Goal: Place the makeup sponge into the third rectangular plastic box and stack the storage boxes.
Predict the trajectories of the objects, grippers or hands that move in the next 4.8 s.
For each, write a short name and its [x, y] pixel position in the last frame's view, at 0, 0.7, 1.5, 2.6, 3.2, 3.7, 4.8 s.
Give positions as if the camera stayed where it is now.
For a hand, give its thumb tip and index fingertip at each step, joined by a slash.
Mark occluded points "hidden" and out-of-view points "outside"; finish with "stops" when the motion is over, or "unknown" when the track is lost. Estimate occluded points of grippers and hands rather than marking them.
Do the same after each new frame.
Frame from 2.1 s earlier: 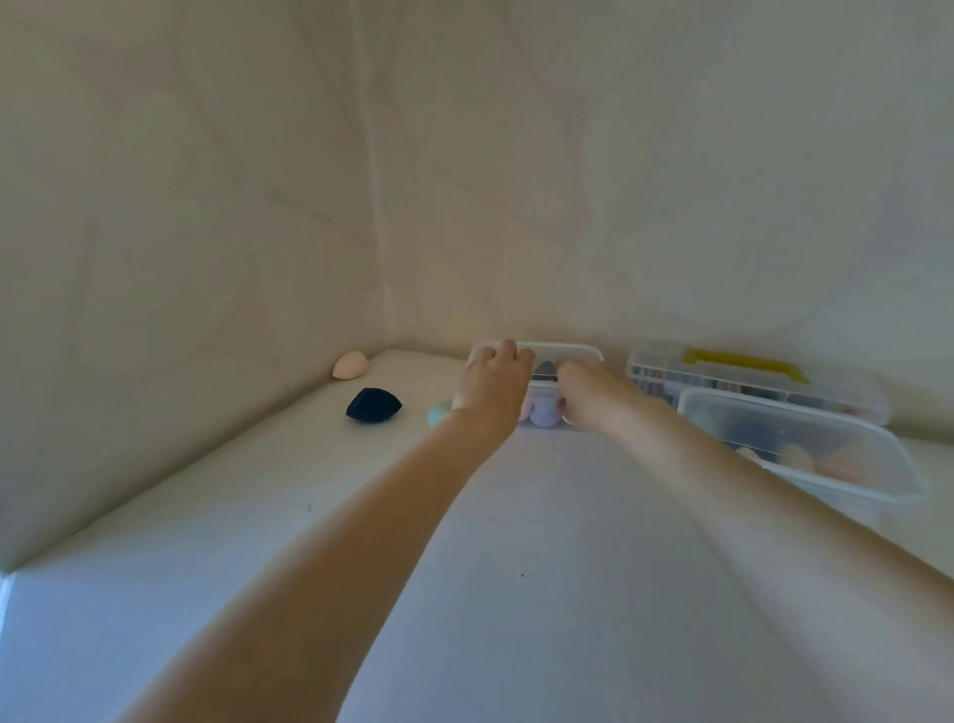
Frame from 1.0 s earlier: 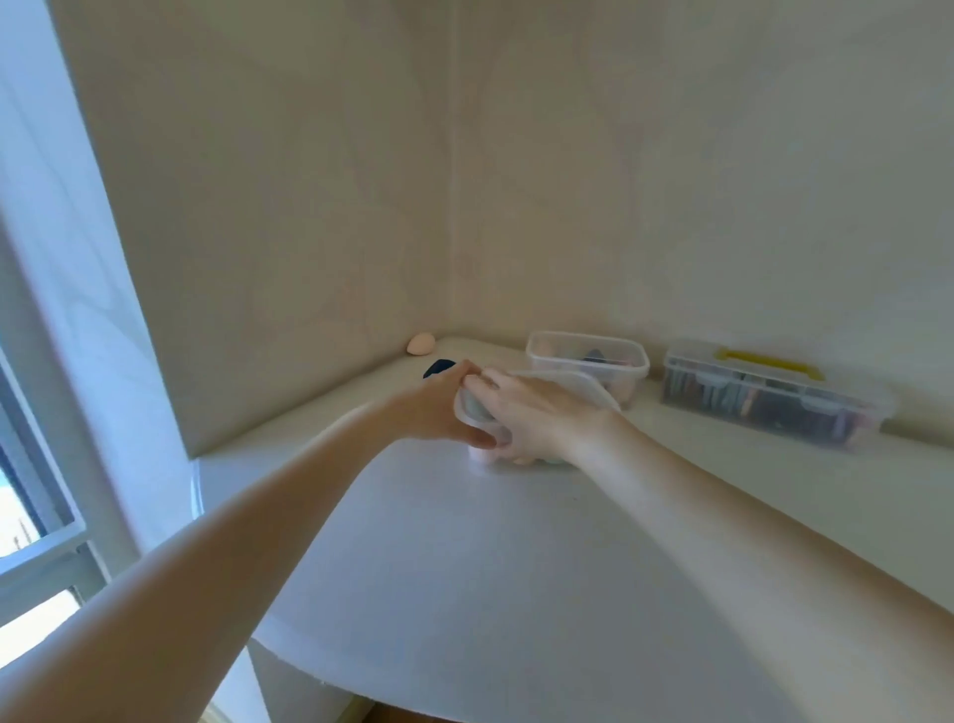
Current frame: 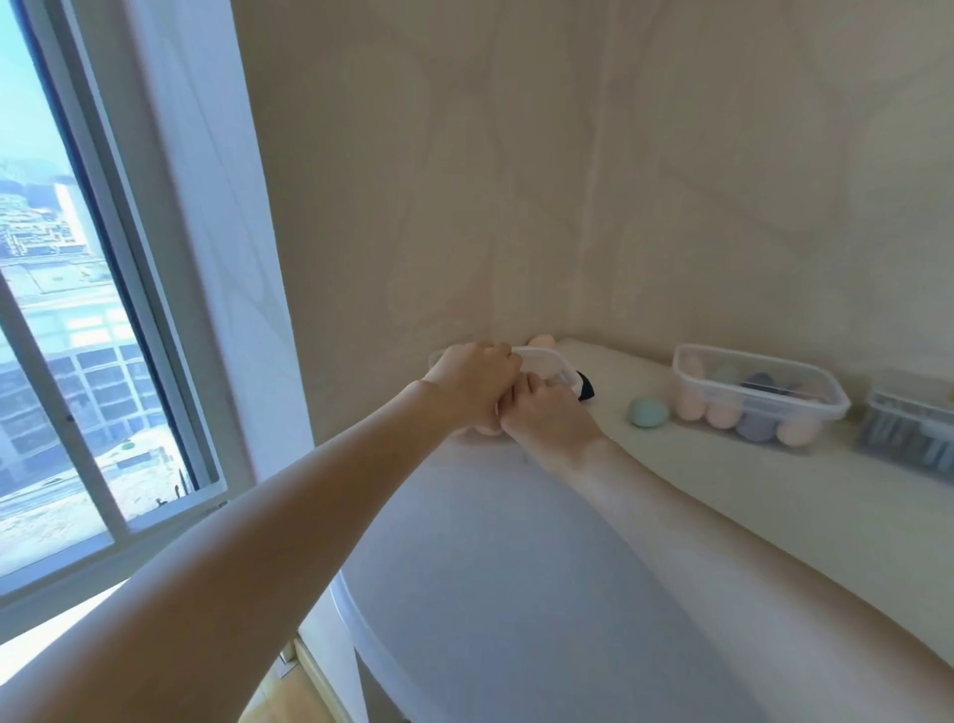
dark navy makeup sponge: [584, 386] [584, 386] [576, 363] [547, 364] [526, 370] [522, 388] [531, 378]
mint green makeup sponge: [647, 411] [647, 411] [647, 411] [647, 411] [647, 411] [647, 411] [564, 340]
light orange makeup sponge: hidden hidden [532, 397] [527, 401] [508, 398] [505, 395] [500, 371]
left hand: [505, 397]/[509, 363] [492, 401]/[491, 384] [481, 280]/[499, 302] [520, 390]/[522, 403] [506, 388]/[511, 399] [499, 390]/[497, 396] [517, 340]/[545, 351]
right hand: [542, 405]/[534, 432] [575, 441]/[574, 427] [570, 365]/[580, 355] [540, 367]/[524, 340] [512, 377]/[526, 358] [524, 377]/[528, 385] [548, 356]/[548, 335]

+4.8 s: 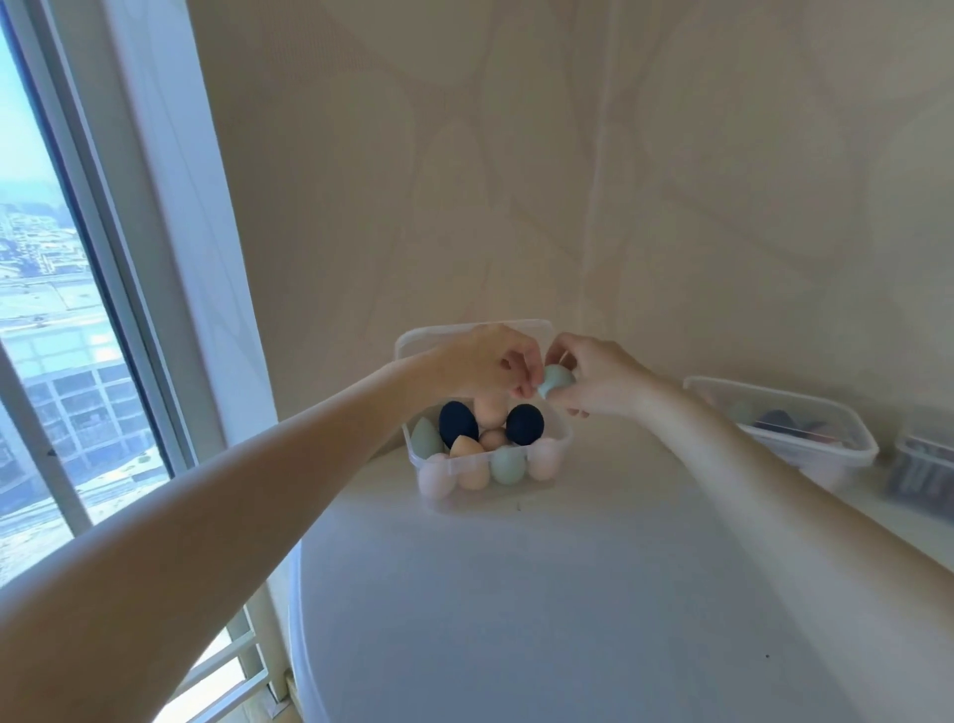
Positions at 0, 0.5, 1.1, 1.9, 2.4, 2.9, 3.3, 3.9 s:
mint green makeup sponge: [556, 380] hidden hidden [541, 398] [531, 402] [533, 391] [530, 413] [527, 425]
light orange makeup sponge: [490, 408] [491, 413] [493, 417] [500, 405] [504, 396] [508, 397] [510, 401] [512, 406]
left hand: [507, 377]/[536, 390] [485, 405]/[502, 398] [491, 418]/[496, 418] [478, 398]/[508, 368] [499, 434]/[501, 441] [510, 433]/[487, 440] [506, 441]/[488, 454] [509, 454]/[513, 459]
right hand: [540, 394]/[541, 371] [536, 397]/[525, 413] [530, 409]/[515, 406] [495, 390]/[539, 377] [534, 419]/[504, 413] [522, 391]/[523, 377] [535, 422]/[513, 411] [523, 436]/[521, 426]

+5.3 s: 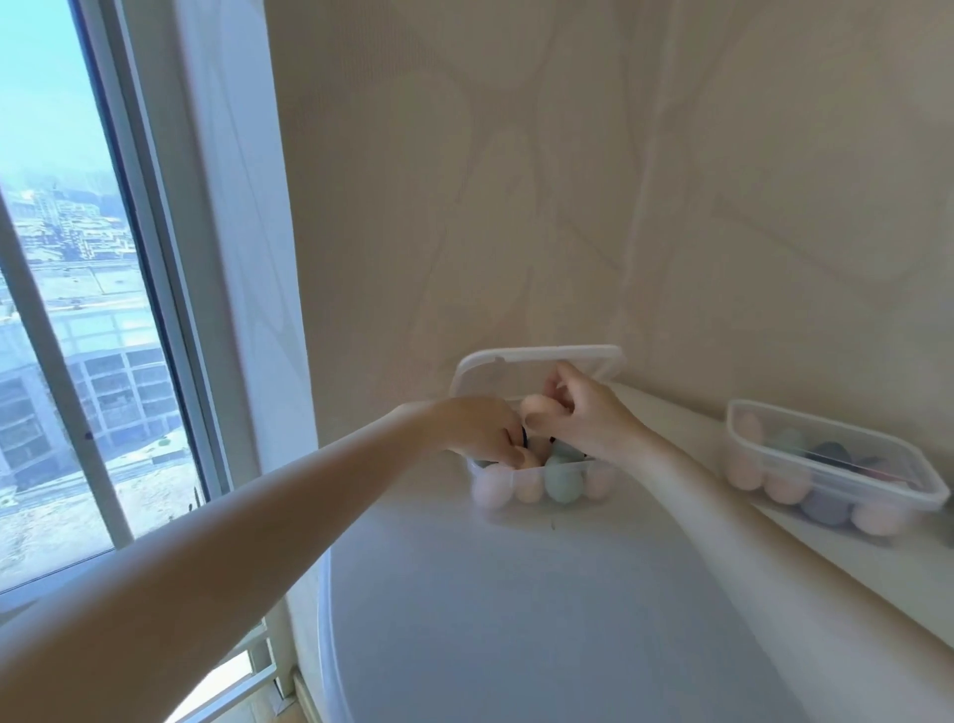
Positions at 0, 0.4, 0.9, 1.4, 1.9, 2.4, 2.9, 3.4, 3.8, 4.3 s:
pale peach makeup sponge: hidden hidden hidden [576, 387] [576, 387] [576, 387] [607, 396] [651, 409] [594, 438] [649, 470]
light orange makeup sponge: [543, 413] [530, 422] [523, 445] [513, 460] [507, 450] stops
right hand: [525, 418]/[541, 400] [532, 426]/[514, 427] [533, 462]/[497, 458] [529, 458]/[492, 459] [629, 403]/[582, 420] [580, 404]/[582, 409] [564, 408]/[555, 388] [626, 395]/[620, 412] [596, 438]/[589, 432] [648, 467]/[629, 466]

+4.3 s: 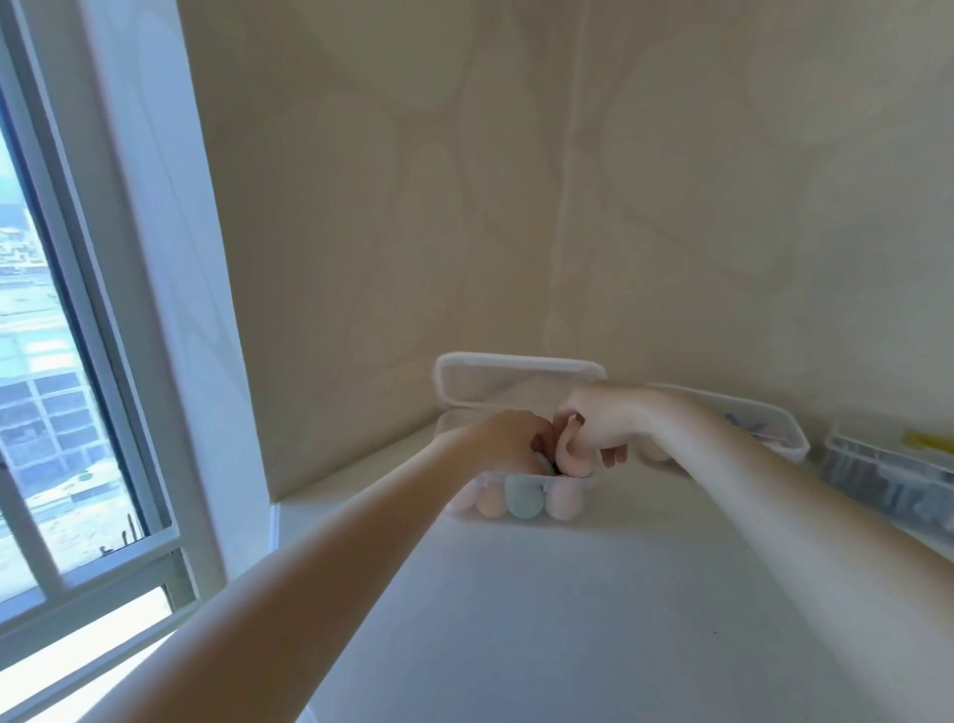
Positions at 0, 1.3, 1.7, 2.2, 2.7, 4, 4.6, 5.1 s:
clear hinged box with pastel sponges: [517, 474] [517, 474] [517, 474] [535, 467] [531, 465] [533, 449] [742, 353] [731, 383]
clear box with peach and gray sponges: [733, 426] [733, 426] [733, 426] [733, 426] [733, 426] [733, 426] [733, 426] [721, 450]
pale peach makeup sponge: [574, 449] [581, 469] [580, 476] [592, 472] hidden hidden hidden hidden
left hand: [555, 467]/[548, 462] [569, 493]/[556, 498] [561, 493]/[561, 500] [466, 371]/[494, 390] [489, 468]/[524, 464] [488, 466]/[487, 435] [688, 361]/[693, 339] [693, 407]/[666, 365]
right hand: [574, 446]/[559, 448] [580, 476]/[594, 478] [577, 475]/[596, 481] [626, 431]/[635, 433] [573, 487]/[570, 469] [578, 484]/[591, 456] [824, 373]/[826, 354] [777, 443]/[800, 393]

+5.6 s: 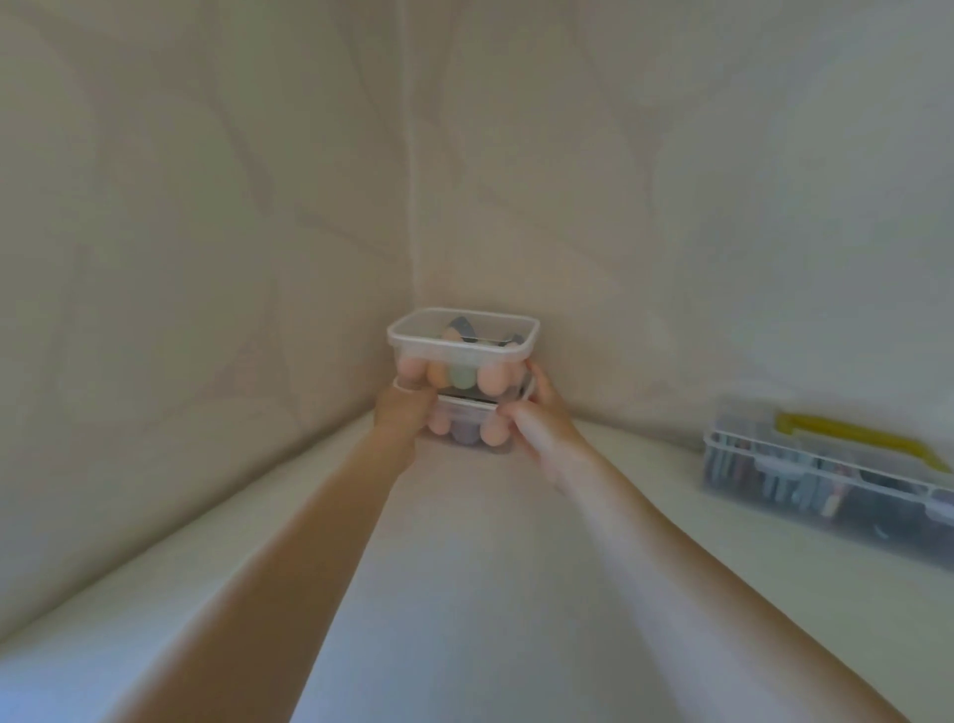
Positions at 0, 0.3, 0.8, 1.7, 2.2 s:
clear hinged box with pastel sponges: [464, 352] [444, 341] [436, 338] stops
clear box with peach and gray sponges: [465, 416] [442, 399] [424, 388] [443, 398] [443, 398]
clear case with yellow handle: [835, 483] [835, 483] [835, 483] [664, 444] [581, 415]
left hand: [447, 392]/[441, 387] [427, 374]/[416, 371] [473, 390]/[455, 376] [624, 441]/[589, 400] [542, 434]/[509, 380]
right hand: [501, 419]/[502, 358] [471, 399]/[482, 357] [542, 416]/[550, 391] [793, 474]/[778, 443] [671, 439]/[651, 408]

